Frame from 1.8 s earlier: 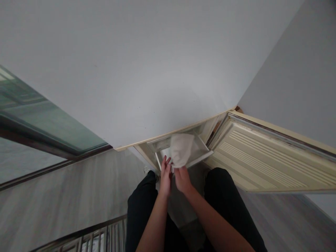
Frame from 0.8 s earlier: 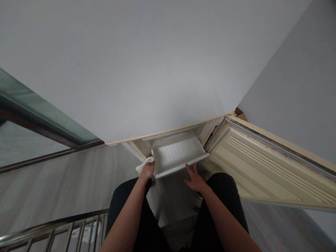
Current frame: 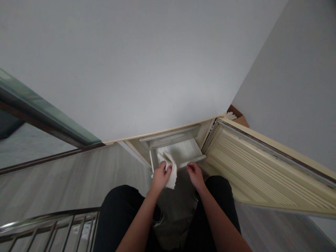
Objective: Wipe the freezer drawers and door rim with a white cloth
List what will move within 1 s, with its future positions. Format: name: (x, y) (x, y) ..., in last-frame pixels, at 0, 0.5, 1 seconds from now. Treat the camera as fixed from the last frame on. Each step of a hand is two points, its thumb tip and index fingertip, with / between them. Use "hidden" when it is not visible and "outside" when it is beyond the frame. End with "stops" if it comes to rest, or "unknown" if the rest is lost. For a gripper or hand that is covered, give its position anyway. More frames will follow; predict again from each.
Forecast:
white cloth: (169, 168) (187, 172) (193, 160)
left hand: (172, 168)/(171, 170) (189, 180)/(188, 178) (187, 186)/(184, 170)

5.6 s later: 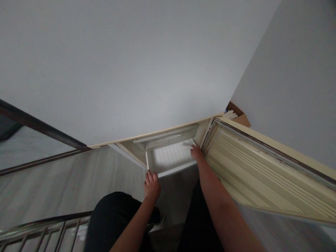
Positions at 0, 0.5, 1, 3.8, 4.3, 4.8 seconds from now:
white cloth: (189, 146) (188, 169) (180, 165) (172, 187) (171, 178) (172, 177)
white plastic freezer drawer: (172, 157) (173, 157) (173, 156) (169, 147) stops
left hand: (155, 184)/(154, 174) (155, 182)/(155, 174) (167, 183)/(163, 173) unknown
right hand: (190, 150)/(190, 147) (185, 172)/(183, 167) (181, 163)/(180, 159) (167, 186)/(168, 186) (173, 177)/(172, 178) (172, 167)/(171, 168)

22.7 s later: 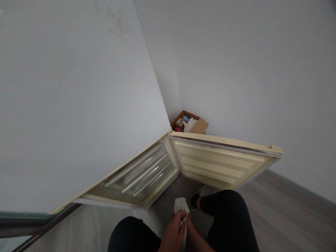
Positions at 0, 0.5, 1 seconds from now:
white cloth: (182, 212) (195, 203) hidden
left hand: (184, 220)/(187, 215) (203, 216)/(202, 212) (188, 134)/(187, 132)

